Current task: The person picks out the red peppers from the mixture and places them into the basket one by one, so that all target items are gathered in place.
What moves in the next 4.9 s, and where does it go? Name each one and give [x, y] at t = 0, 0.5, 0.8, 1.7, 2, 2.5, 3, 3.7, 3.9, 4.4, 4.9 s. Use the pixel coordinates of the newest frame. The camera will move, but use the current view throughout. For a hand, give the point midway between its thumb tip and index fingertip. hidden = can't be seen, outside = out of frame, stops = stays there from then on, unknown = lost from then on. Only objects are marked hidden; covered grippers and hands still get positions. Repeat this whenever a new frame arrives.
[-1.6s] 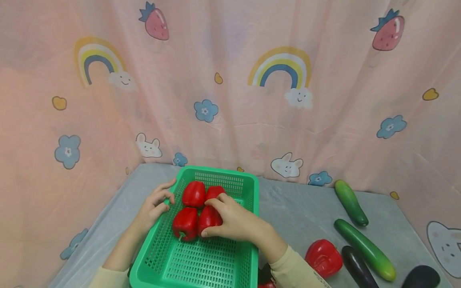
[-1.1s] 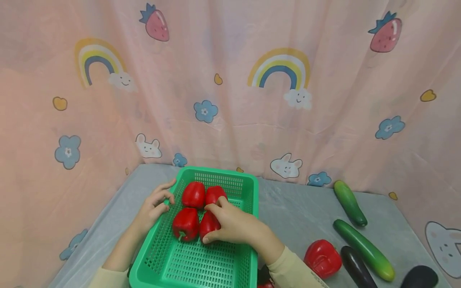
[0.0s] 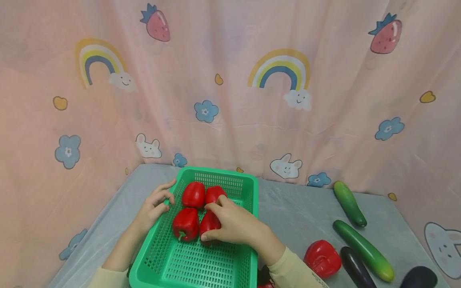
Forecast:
right hand: [211, 222] [212, 220] [217, 221] [231, 227] [238, 227] [246, 231] [254, 241] [261, 258] [266, 263] [274, 285] outside

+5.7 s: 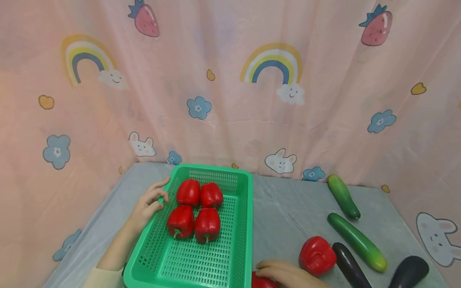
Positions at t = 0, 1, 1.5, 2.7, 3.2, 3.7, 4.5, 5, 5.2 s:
red bell pepper: [264, 282] [263, 284] [263, 283] [281, 268] [283, 264] [281, 259] [270, 259] [259, 255] [253, 252]
right hand: [270, 286] [263, 286] [260, 287] [277, 271] [282, 263] [284, 255] [275, 256] [266, 253] [260, 249]

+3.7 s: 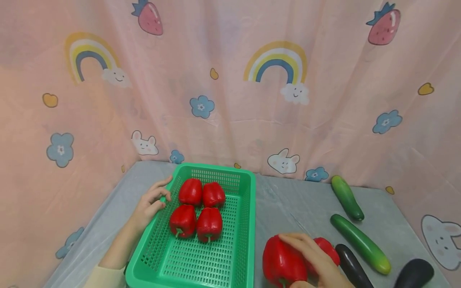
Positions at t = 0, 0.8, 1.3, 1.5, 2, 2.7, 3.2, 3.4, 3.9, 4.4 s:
red bell pepper: [285, 262] [273, 261] [262, 257] [256, 253] [241, 238] [231, 238] [219, 238] [215, 236] [206, 236] [197, 236]
right hand: [287, 257] [278, 258] [269, 254] [262, 250] [248, 239] [235, 237] [222, 237] [219, 236] [209, 237] [200, 235]

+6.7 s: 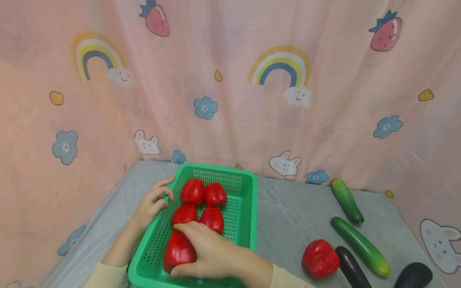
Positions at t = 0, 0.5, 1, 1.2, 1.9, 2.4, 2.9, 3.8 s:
red bell pepper: [181, 251] [178, 256] [170, 258] stops
right hand: [179, 246] [180, 249] [179, 252] [179, 253] [179, 255] [179, 268] stops

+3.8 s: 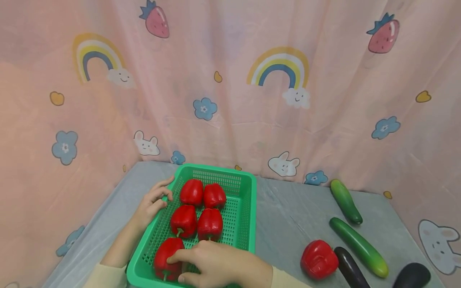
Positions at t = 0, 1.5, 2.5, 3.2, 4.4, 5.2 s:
right hand: [182, 269] [183, 260] [213, 247] [240, 237] [279, 239] [298, 247]

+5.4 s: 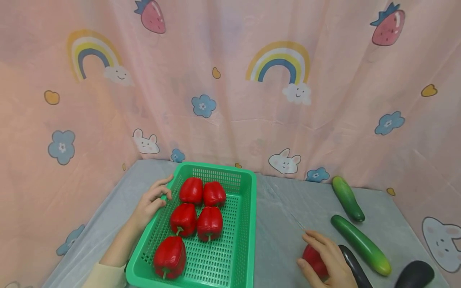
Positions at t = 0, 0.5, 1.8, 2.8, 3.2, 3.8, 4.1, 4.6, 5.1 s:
red bell pepper: [317, 259] [317, 259] [318, 257] [317, 257] [318, 258] [313, 260] [309, 257] [301, 249] [292, 244]
right hand: [303, 246] [318, 248] [318, 256] [318, 258] [318, 260] [310, 262] [307, 258] [300, 246] [294, 243]

